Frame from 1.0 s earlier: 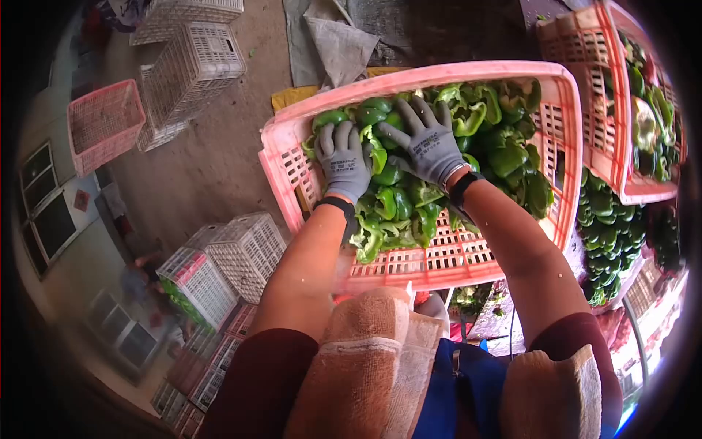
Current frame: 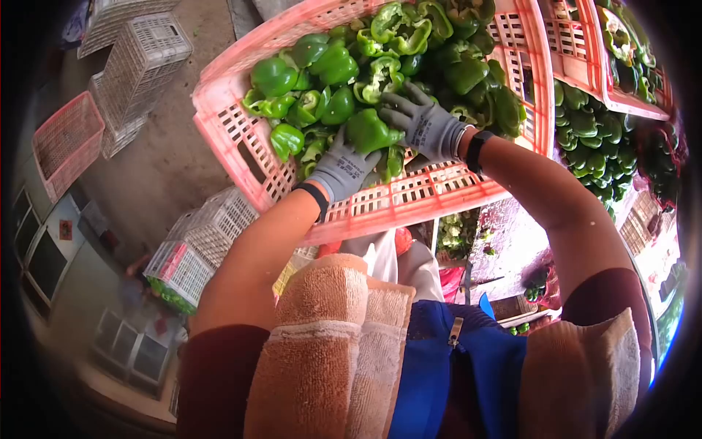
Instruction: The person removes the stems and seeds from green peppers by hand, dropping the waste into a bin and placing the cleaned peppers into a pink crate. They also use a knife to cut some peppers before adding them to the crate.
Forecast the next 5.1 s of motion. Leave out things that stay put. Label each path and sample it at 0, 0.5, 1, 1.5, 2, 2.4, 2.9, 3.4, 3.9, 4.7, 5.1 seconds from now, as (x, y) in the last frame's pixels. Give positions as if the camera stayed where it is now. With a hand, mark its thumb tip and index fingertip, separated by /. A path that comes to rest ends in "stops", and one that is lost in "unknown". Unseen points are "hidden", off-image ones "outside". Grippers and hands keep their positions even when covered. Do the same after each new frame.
green bell pepper: hidden hidden hidden hidden hidden hidden hidden hidden (540, 215) (517, 224) (510, 239)
light green pepper half: hidden hidden hidden hidden hidden hidden hidden (588, 146) (563, 196) stops
pile of cleaned green pepper pieces: (378, 93) (379, 79) (410, 67) (404, 68) (416, 97) (396, 72) (415, 89) stops
left hand: (377, 166)/(386, 144) (381, 142)/(377, 133) (446, 114)/(448, 97) (453, 36)/(468, 19) (448, 74)/(464, 46) (420, 133)/(432, 112) (565, 218)/(578, 196) (599, 132)/(606, 98) (572, 192)/(580, 184) (501, 218)/(521, 220) (492, 236)/(505, 223)
right hand: (411, 161)/(385, 131) (407, 151)/(389, 127) (466, 94)/(465, 62) (443, 74)/(451, 49) (458, 89)/(467, 52) (454, 122)/(442, 74) (566, 200)/(582, 197) (532, 218)/(545, 220) (531, 221)/(546, 224) (508, 266)/(520, 267) (469, 285)/(474, 286)

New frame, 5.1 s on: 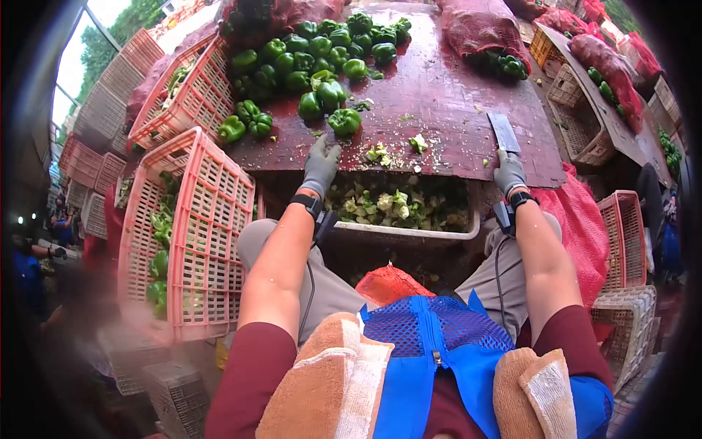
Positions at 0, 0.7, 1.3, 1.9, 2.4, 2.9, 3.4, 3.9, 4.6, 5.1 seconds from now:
cleaver with wooden handle: (506, 138) (506, 138) (506, 138) (506, 138) (496, 134) (383, 94) (396, 100) (381, 85) (390, 80) (350, 159)
green bell pepper: (344, 122) (380, 125) (401, 129) (392, 131) stops
large green bell pepper: (330, 95) (330, 95) (330, 95) (330, 95) (330, 90) (371, 89) (365, 109) stops
green bell pepper: (310, 106) (310, 106) (310, 106) (310, 106) (310, 106) (310, 106) (310, 106) (330, 100) (374, 124) (348, 145)
left hand: (339, 147)/(328, 135) (382, 136)/(375, 108) (415, 140)/(396, 114) (357, 108)/(342, 107) (340, 97)/(333, 106) (370, 94)/(363, 102) (352, 104)/(348, 95) (332, 107)/(320, 87) (377, 127)/(364, 108) (352, 158)/(334, 133)
right hand: (494, 165)/(500, 155) (418, 111)/(417, 108) (411, 109)/(410, 109) (440, 105)/(458, 85) (482, 141)/(491, 130) (395, 110)/(391, 110) (397, 108)/(394, 114) (390, 102)/(385, 103) (402, 104)/(394, 98) (394, 179)/(384, 153)

